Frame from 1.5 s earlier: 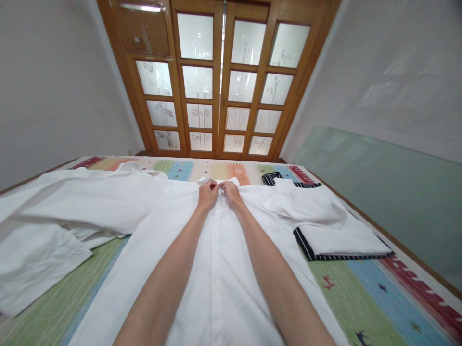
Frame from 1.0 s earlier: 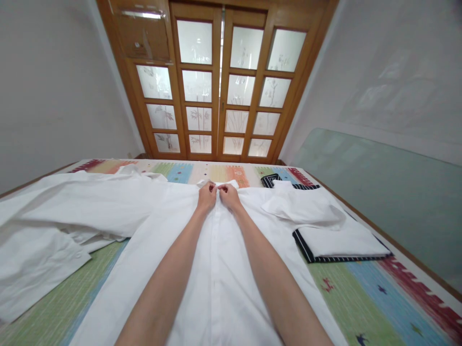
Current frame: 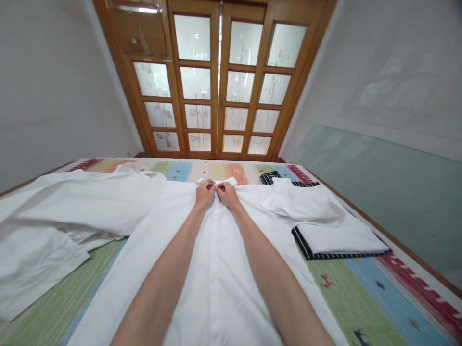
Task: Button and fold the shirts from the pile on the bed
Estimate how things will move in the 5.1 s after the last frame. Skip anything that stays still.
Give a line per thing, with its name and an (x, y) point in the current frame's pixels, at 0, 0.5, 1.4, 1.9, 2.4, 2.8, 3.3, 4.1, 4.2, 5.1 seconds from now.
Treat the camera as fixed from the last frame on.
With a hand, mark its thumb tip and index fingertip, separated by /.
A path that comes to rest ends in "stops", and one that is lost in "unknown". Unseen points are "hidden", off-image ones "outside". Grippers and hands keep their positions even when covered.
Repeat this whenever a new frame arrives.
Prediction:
left hand: (214, 187)/(216, 187) (213, 185)/(215, 187) (212, 188)/(209, 184) (212, 188)/(212, 185) (212, 188)/(211, 182) (210, 190)/(212, 191) (210, 191)/(210, 193) (205, 191)/(200, 188) stops
right hand: (217, 189)/(216, 189) (216, 191)/(214, 192) (216, 188)/(216, 189) (218, 188)/(217, 188) (221, 186)/(222, 187) (220, 190)/(220, 192) (225, 188)/(227, 183) (227, 194)/(240, 187) (227, 194)/(239, 187) (237, 191)/(237, 187)

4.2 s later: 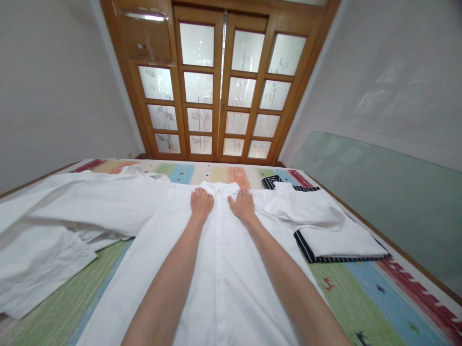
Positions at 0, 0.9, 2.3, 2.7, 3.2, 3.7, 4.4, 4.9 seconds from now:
white collared button-up shirt: (219, 257) (219, 257) (219, 257) (218, 256) (220, 252) (219, 254) (219, 274) (219, 274)
left hand: (208, 194)/(204, 190) (208, 196)/(205, 188) (205, 194)/(202, 188) (205, 195)/(200, 187) (189, 200)/(185, 192) (209, 216)/(206, 205) (212, 272)/(216, 246) (210, 313)/(216, 273)
right hand: (230, 197)/(242, 190) (240, 194)/(240, 190) (237, 194)/(238, 190) (235, 195)/(238, 187) (244, 198)/(250, 191) (220, 211)/(223, 202) (222, 275)/(217, 249) outside/(239, 324)

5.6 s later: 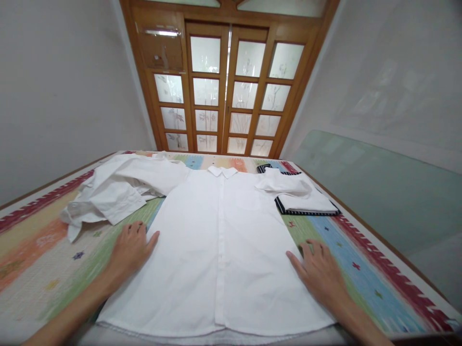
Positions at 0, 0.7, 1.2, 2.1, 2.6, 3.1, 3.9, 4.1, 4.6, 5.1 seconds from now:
left hand: (158, 231)/(147, 230) (149, 237)/(139, 242) (144, 242)/(133, 248) (217, 216)/(218, 205) (221, 215)/(224, 204) (220, 215)/(216, 200) (219, 200)/(221, 202) (220, 199)/(222, 201) (220, 185)/(221, 185) (220, 184)/(222, 184)

